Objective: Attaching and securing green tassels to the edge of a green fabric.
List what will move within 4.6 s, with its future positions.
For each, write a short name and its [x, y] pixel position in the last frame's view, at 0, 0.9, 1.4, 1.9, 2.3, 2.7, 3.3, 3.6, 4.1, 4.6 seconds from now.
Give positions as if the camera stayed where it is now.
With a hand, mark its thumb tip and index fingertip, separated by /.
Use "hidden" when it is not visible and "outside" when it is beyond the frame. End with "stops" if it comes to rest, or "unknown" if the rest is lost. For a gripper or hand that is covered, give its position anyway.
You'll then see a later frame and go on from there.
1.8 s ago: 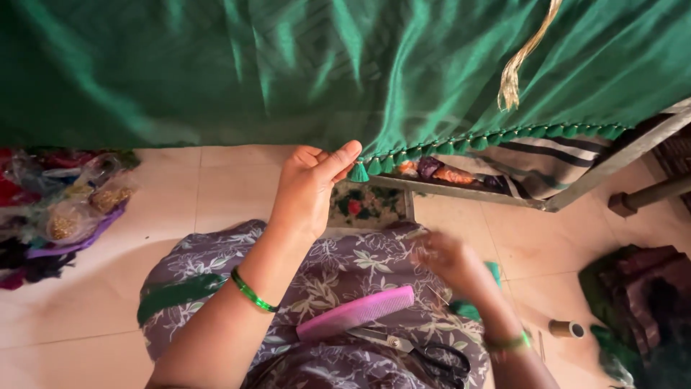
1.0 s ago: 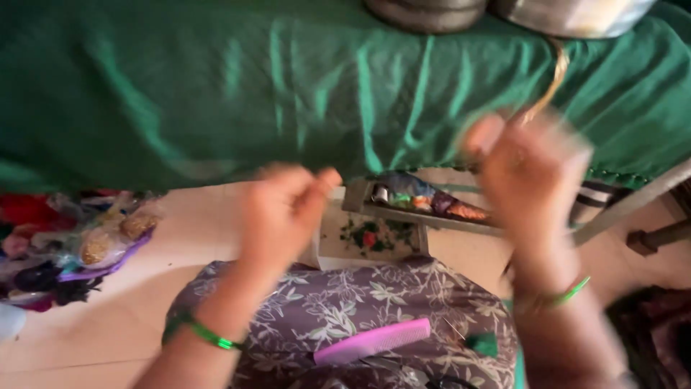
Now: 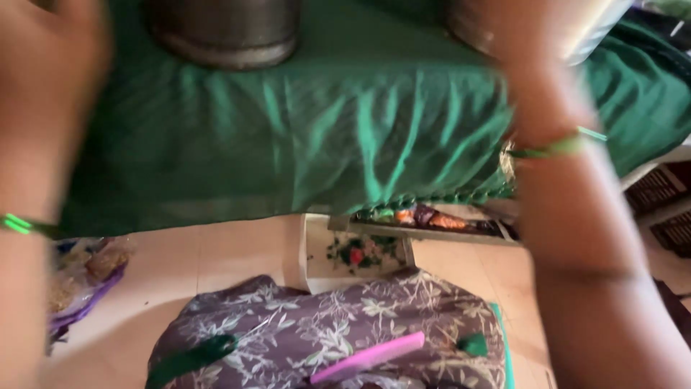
green fabric with tasselled edge: [324, 130] [324, 130] [310, 146] [301, 156] [301, 156] [301, 156] [301, 156] [301, 156] [425, 148] [432, 154]
shiny steel container: [545, 26] [401, 33] [401, 33] hidden hidden hidden hidden hidden hidden hidden
bundle of gold threads: [507, 162] [511, 120] [426, 110] [433, 113] [438, 116] [444, 119] stops
white tray with thread scraps: [356, 253] [356, 253] [356, 253] [356, 253] [356, 253] [350, 233] [372, 228] [397, 251] stops
left hand: [76, 11]/[85, 43] [508, 116]/[546, 94] [389, 91]/[391, 85] outside [161, 382]/[173, 362] [368, 359]/[378, 359] [410, 374]/[408, 381] [417, 327]/[414, 340] [427, 191]/[426, 184] [443, 207]/[441, 190]

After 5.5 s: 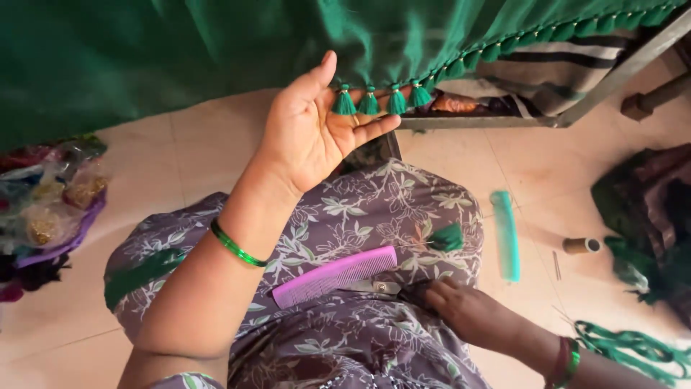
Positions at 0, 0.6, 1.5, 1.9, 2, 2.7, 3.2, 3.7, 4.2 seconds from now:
green fabric with tasselled edge: [335, 38] [291, 41] [297, 37] [301, 37] [300, 38] [300, 34] [286, 29] [279, 27] [96, 113]
black-handled scissors: [394, 289] [531, 206] [505, 125] [505, 127] [506, 126] [500, 136] [484, 164] [404, 274] [376, 305]
left hand: [323, 53]/[349, 84] [391, 96]/[390, 99] [388, 104]/[384, 109] [389, 105]/[384, 109] [389, 105]/[384, 108] [383, 98]/[380, 95] [304, 58]/[336, 84] [342, 92]/[344, 101] [254, 146]/[269, 133]
right hand: [443, 314]/[424, 294] [562, 250]/[554, 222] [565, 177]/[561, 146] [560, 178]/[554, 139] [556, 180]/[552, 142] [550, 186]/[549, 147] [540, 208]/[529, 161] [454, 305]/[449, 271] [441, 246]/[434, 237]

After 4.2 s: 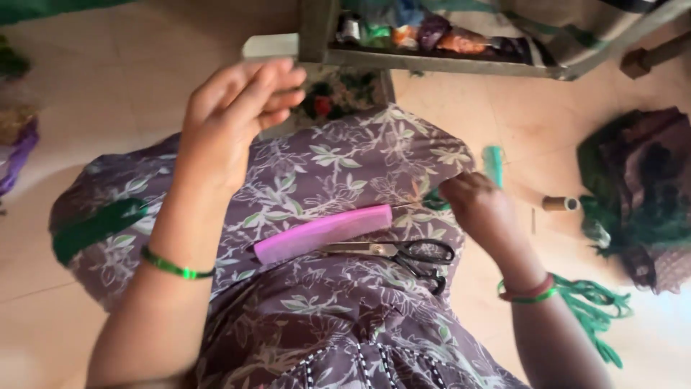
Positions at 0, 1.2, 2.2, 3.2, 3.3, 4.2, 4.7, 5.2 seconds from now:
green fabric with tasselled edge: [65, 9] [65, 9] outside outside outside outside outside outside
short green thread tassel with needle: [436, 199] [359, 105] [370, 105] [356, 85] [349, 75] [374, 97] [372, 82] [377, 62]
left hand: [267, 76]/[281, 64] [352, 60]/[351, 57] [348, 86]/[345, 72] [342, 86]/[350, 103] [354, 84]/[362, 103] [365, 70]/[389, 92] [360, 74]/[372, 113] [367, 60]/[384, 83]
right hand: [442, 204]/[436, 195] [372, 98]/[369, 88] [379, 94]/[370, 96] [391, 85]/[398, 75] [387, 67]/[397, 46] [439, 22]/[444, 36] [431, 37]/[429, 49] [473, 18]/[481, 16]

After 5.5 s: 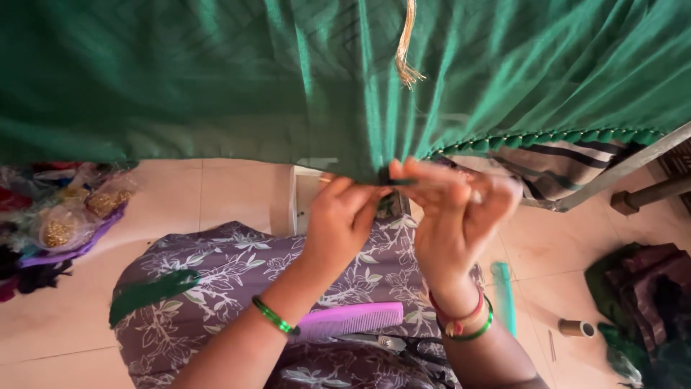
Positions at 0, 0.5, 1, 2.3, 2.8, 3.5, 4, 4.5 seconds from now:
green fabric with tasselled edge: [345, 80] [335, 79] [327, 80] [316, 70] [313, 61] [319, 69] [328, 66] [312, 78]
pink comb: [344, 320] [344, 320] [344, 320] [436, 183] [334, 329] [337, 322] stops
short green thread tassel with needle: [389, 179] [375, 195] [375, 192] [372, 166] [367, 174] [386, 184] [380, 175] [374, 182]
left hand: [378, 191]/[384, 185] [370, 194]/[384, 195] [362, 186]/[356, 182] [372, 166]/[370, 175] [368, 180]/[377, 186] [378, 181]/[381, 186] [381, 180]/[384, 181] [376, 181]/[375, 182]
right hand: [462, 189]/[468, 186] [391, 256]/[403, 226] [383, 189]/[374, 193] [440, 197]/[415, 179] [381, 287]/[371, 282] [393, 187]/[377, 191] [424, 94]/[430, 87] [419, 148]/[426, 146]

